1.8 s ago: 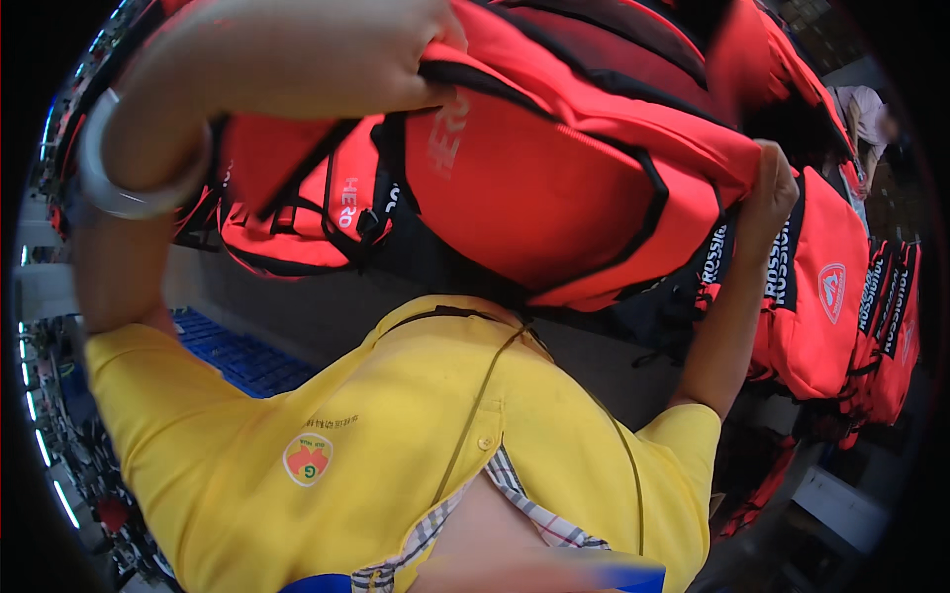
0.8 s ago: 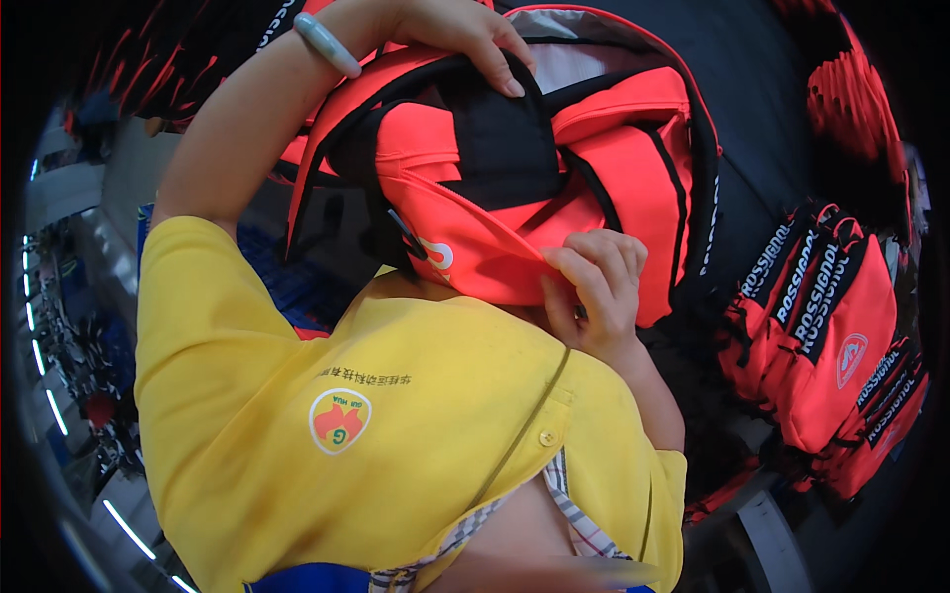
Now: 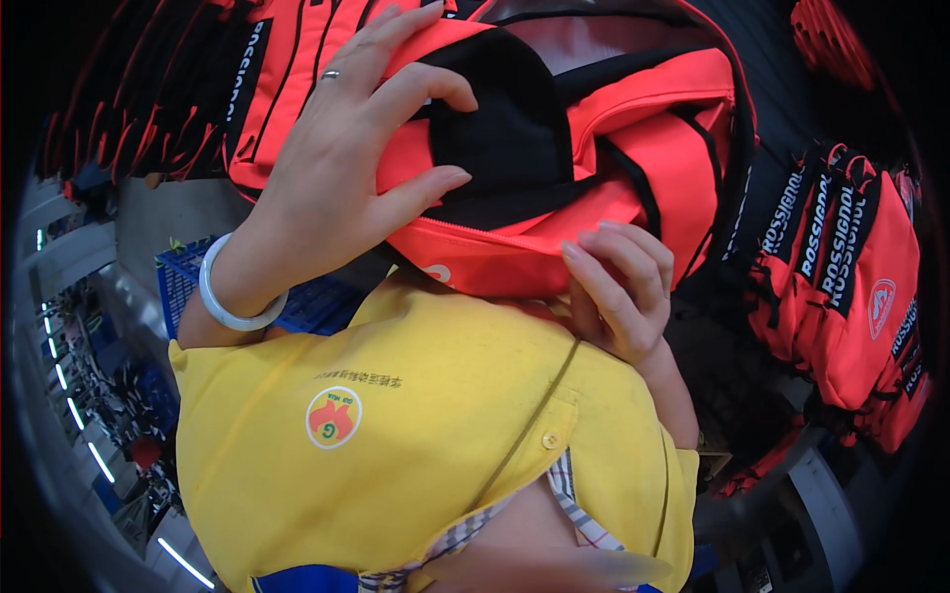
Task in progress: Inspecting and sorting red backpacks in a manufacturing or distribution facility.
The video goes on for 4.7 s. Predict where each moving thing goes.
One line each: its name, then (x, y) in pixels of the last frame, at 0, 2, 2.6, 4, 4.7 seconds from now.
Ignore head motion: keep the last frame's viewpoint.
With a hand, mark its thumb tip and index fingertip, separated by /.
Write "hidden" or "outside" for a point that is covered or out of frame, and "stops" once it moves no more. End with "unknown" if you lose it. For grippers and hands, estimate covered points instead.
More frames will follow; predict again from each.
red and black HERO backpack: (557, 163) (513, 211) (484, 195) (470, 199) (456, 195)
black thread snips on a cord: hidden (562, 124) (541, 148) (492, 144) (533, 126)
left hand: (440, 163)/(460, 99) (460, 159)/(467, 142) (412, 130)/(414, 114) (412, 129)/(408, 106) (398, 124)/(394, 102)
right hand: (576, 277)/(565, 256) (521, 130)/(519, 156) (506, 154)/(534, 134) (482, 155)/(506, 129) (544, 140)/(564, 127)

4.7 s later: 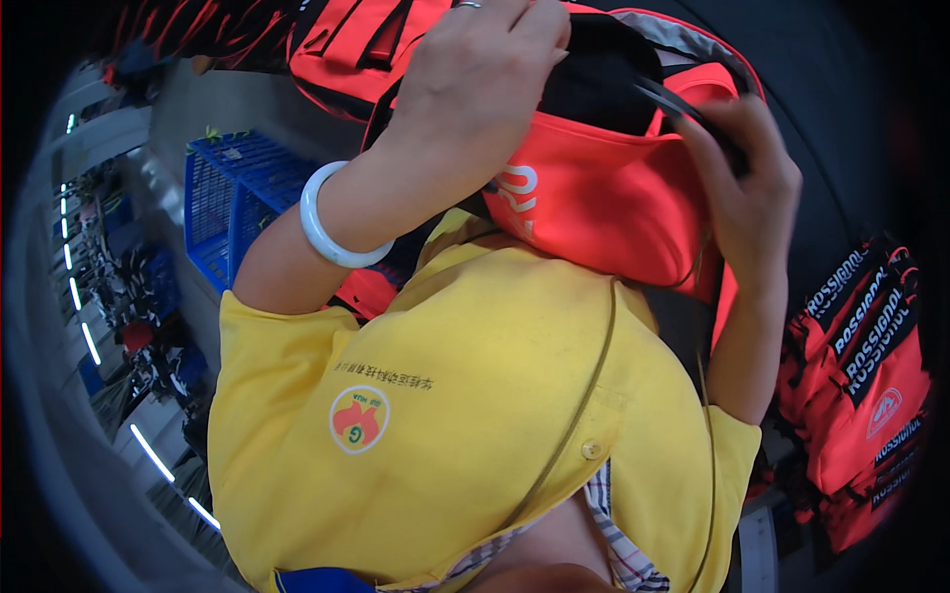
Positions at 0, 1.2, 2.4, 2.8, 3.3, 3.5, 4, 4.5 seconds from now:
red and black HERO backpack: (594, 156) (677, 205) (651, 181) (622, 177) (634, 198) (603, 184) (641, 203) (622, 214)
left hand: (549, 50)/(557, 23) (653, 246)/(686, 249) (575, 139)/(609, 135) (549, 164)/(582, 158) (541, 174)/(563, 166) (545, 175)/(565, 165) (582, 189)/(604, 177) (581, 200)/(599, 188)
right hand: (694, 136)/(716, 132) (746, 114)/(756, 137) (680, 242)/(680, 206) (647, 177)/(646, 160) (571, 133)/(577, 124) (605, 137)/(613, 133) (675, 230)/(671, 215) (642, 203)/(640, 195)

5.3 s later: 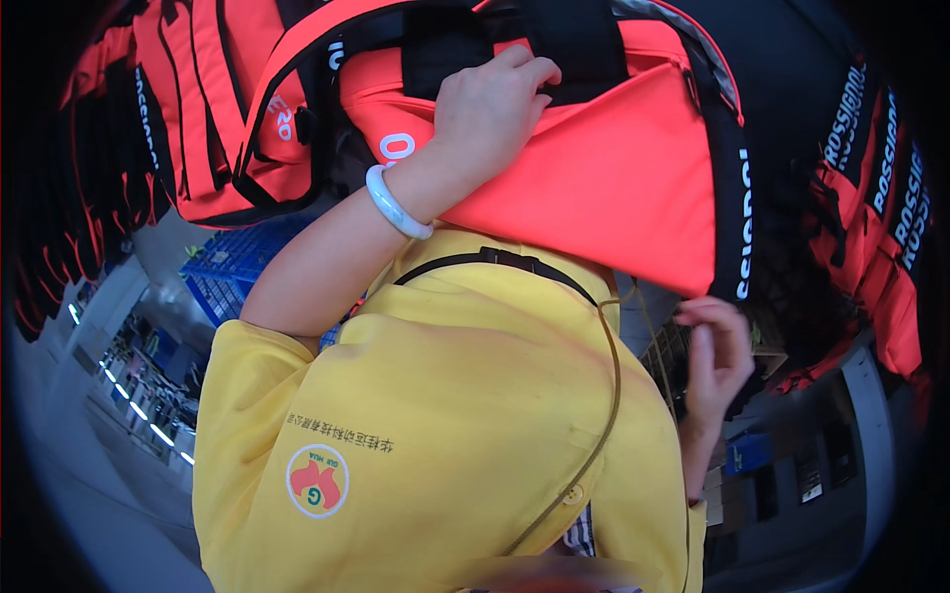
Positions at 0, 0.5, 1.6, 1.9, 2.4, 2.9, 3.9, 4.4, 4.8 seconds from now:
red and black HERO backpack: (557, 141) (576, 127) (587, 131) (575, 140) (568, 147) (569, 150) (562, 143) (546, 139) (556, 137)
black thread snips on a cord: hidden hidden (668, 69) (647, 82) (604, 65) (580, 68) (582, 77) (633, 155) (649, 162)
left hand: (545, 98)/(547, 82) (581, 72)/(570, 63) (562, 79)/(556, 70) (544, 84)/(545, 73) (532, 73)/(529, 67) (531, 72)/(528, 67) (529, 79)/(528, 72) (391, 286)/(373, 271) (467, 225)/(470, 212)
right hand: (701, 323)/(690, 310) (598, 254)/(607, 260) (648, 78)/(640, 69) (618, 80)/(607, 78) (606, 69)/(622, 50) (579, 77)/(597, 62) (582, 85)/(584, 59) (606, 171)/(620, 114) (628, 172)/(633, 128)

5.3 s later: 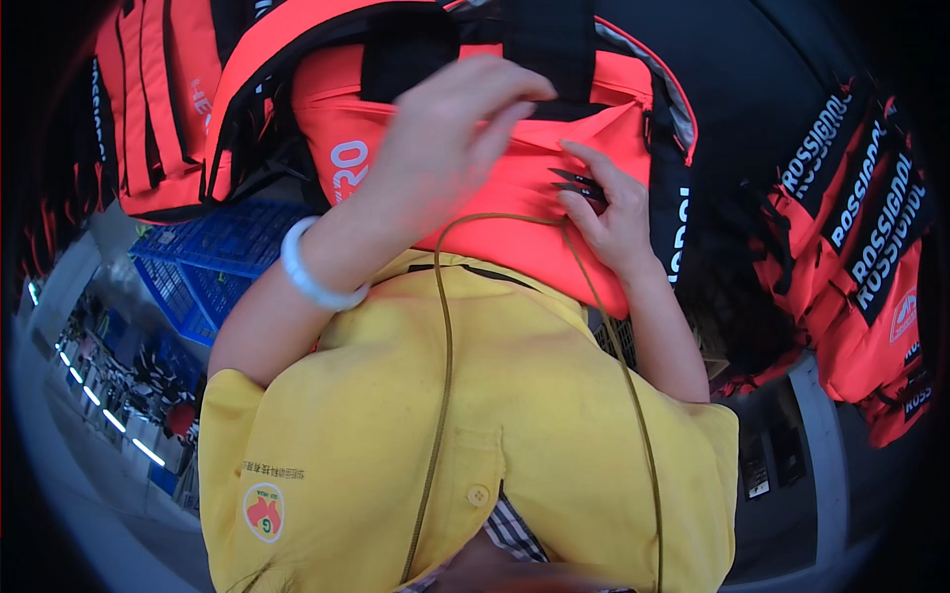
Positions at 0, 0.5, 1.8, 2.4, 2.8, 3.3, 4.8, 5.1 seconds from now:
red and black HERO backpack: (512, 163) (527, 216) (505, 141) (533, 196) (548, 203) (544, 208) (487, 148) (487, 152)
black thread snips on a cord: (582, 187) (659, 149) (658, 138) (661, 141) (655, 148) (651, 147) (644, 109) (654, 132)
left hand: (512, 111)/(531, 94) (593, 152)/(605, 118) (273, 286)/(268, 278) (645, 131)/(646, 118) (630, 136)/(639, 127) (610, 123)/(606, 119) (316, 291)/(306, 304) (444, 207)/(429, 200)
right hand: (554, 193)/(568, 148) (633, 137)/(631, 140) (629, 131)/(617, 132) (630, 134)/(621, 128) (626, 139)/(615, 133) (623, 137)/(610, 137) (619, 108)/(612, 119) (623, 121)/(611, 126)

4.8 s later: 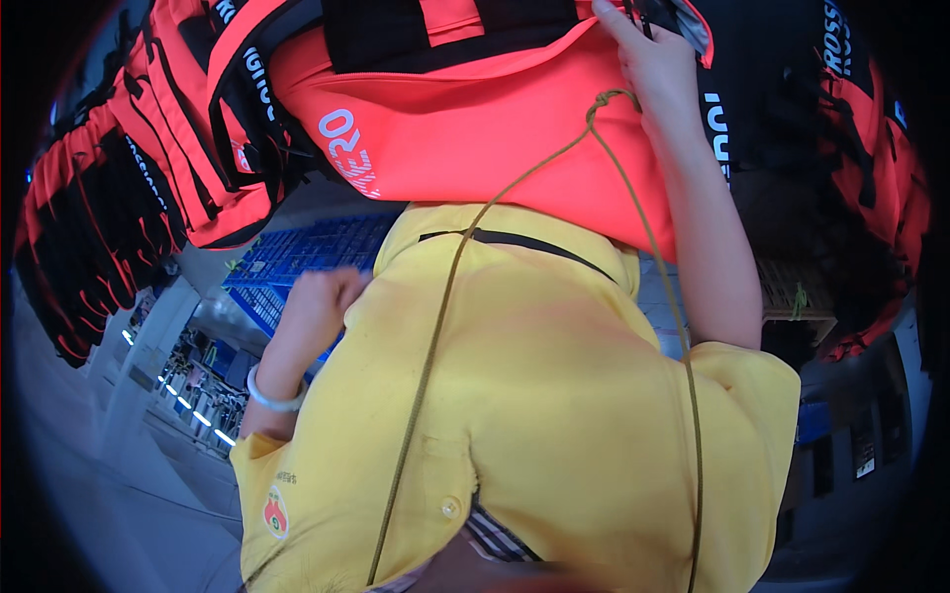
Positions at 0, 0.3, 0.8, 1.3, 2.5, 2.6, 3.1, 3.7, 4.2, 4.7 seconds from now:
red and black HERO backpack: (490, 104) (488, 107) (455, 109) stops
black thread snips on a cord: (635, 15) (652, 32) (672, 68) (666, 66) (660, 66) (660, 66) (662, 62) (653, 75) (647, 71) (676, 57)
left hand: (353, 275)/(348, 290) (422, 162)/(411, 160) (604, 57)/(596, 40) (611, 46)/(602, 37) (599, 39)/(585, 36) (597, 38)/(583, 36) (588, 44)/(582, 33) stops
right hand: (608, 22)/(608, 36) (613, 31)/(606, 43) (629, 58)/(612, 56) (623, 56)/(609, 56) (619, 58)/(608, 54) (620, 58)/(608, 54) (619, 55)/(609, 53) (640, 77)/(656, 69) (635, 74)/(653, 67) (667, 59)/(670, 59)

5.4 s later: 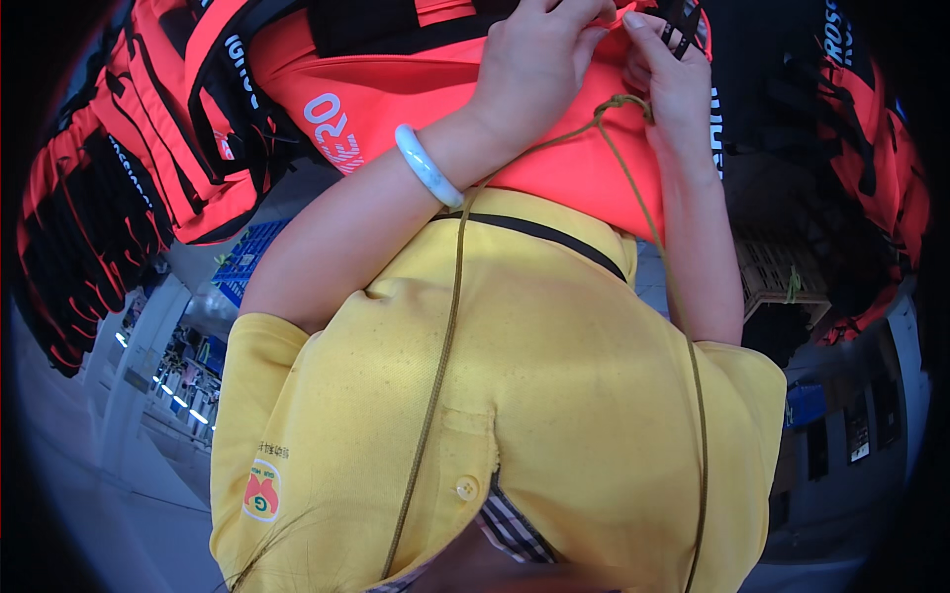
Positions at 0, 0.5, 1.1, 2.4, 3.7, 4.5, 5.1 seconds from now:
black thread snips on a cord: (680, 30) (674, 31) (668, 25) (671, 26) (658, 29) (648, 38) (625, 31)
left hand: (609, 23)/(606, 8) (593, 3)/(583, 2) (593, 16)/(591, 11) (587, 9)/(581, 0) (578, 9)/outside (582, 14)/outside (596, 27)/(587, 8)
right hand: (635, 21)/(625, 22) (631, 13)/(623, 23) (627, 9)/(619, 17) (628, 5)/(624, 17) (642, 19)/(648, 23) (628, 39)/(658, 31) (634, 14)/(632, 31)

